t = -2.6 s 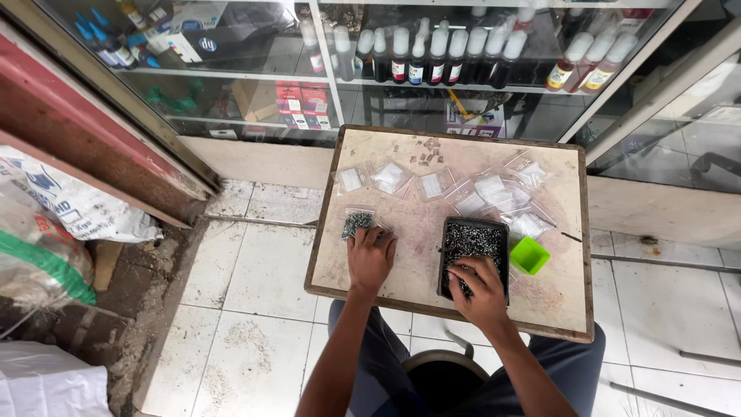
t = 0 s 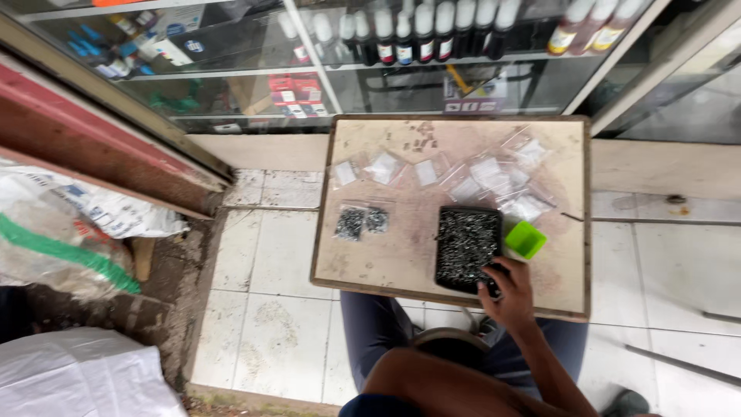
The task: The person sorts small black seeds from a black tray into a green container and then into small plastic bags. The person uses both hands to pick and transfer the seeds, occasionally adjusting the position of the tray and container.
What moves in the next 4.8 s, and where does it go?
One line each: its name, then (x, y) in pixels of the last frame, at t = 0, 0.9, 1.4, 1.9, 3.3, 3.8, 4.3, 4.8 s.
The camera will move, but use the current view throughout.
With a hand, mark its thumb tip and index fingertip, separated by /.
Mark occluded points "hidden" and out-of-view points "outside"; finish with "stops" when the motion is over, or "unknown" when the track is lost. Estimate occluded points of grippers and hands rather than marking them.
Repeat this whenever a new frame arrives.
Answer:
small green plastic container: (524, 240) (524, 239) (528, 238) (527, 237) (428, 238) (411, 243) (401, 242) (413, 244)
empty clear zip bag with white label: (344, 174) (344, 174) (356, 169) (351, 174) (409, 207) stops
right hand: (480, 281)/(483, 269) (514, 256)/(519, 251) (522, 253)/(526, 246) (521, 253)/(524, 246) (444, 255)/(441, 238) (443, 260)/(444, 237) (442, 258)/(443, 236) (444, 242)/(447, 237)

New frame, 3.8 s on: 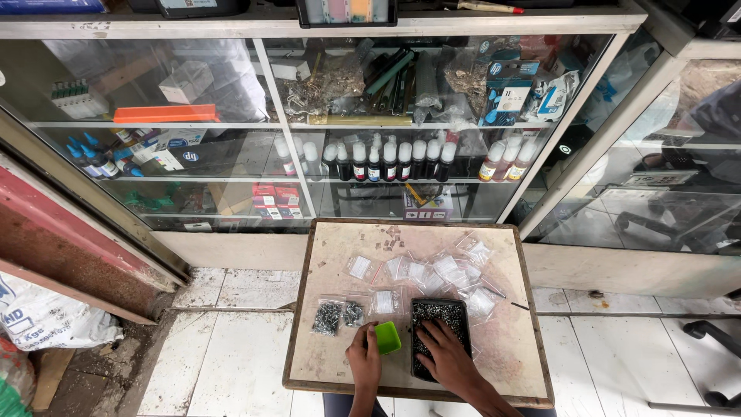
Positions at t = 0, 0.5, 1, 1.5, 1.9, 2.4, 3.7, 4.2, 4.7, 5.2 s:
small green plastic container: (386, 337) (376, 337) (387, 339) (395, 348) stops
left hand: (370, 328)/(379, 324) (358, 326)/(372, 319) (372, 326)/(384, 317) (386, 334)/(385, 327) (384, 334)/(386, 324) (401, 326)/(399, 323) (404, 357)/(391, 325) stops
right hand: (416, 353)/(416, 330) (416, 351)/(414, 329) (416, 334)/(419, 330) (438, 304)/(432, 317) (434, 311)/(433, 312) (445, 326)/(443, 325) (404, 319)/(402, 331) (394, 323)/(389, 329) (395, 324)/(388, 329) (392, 330)/(385, 331)

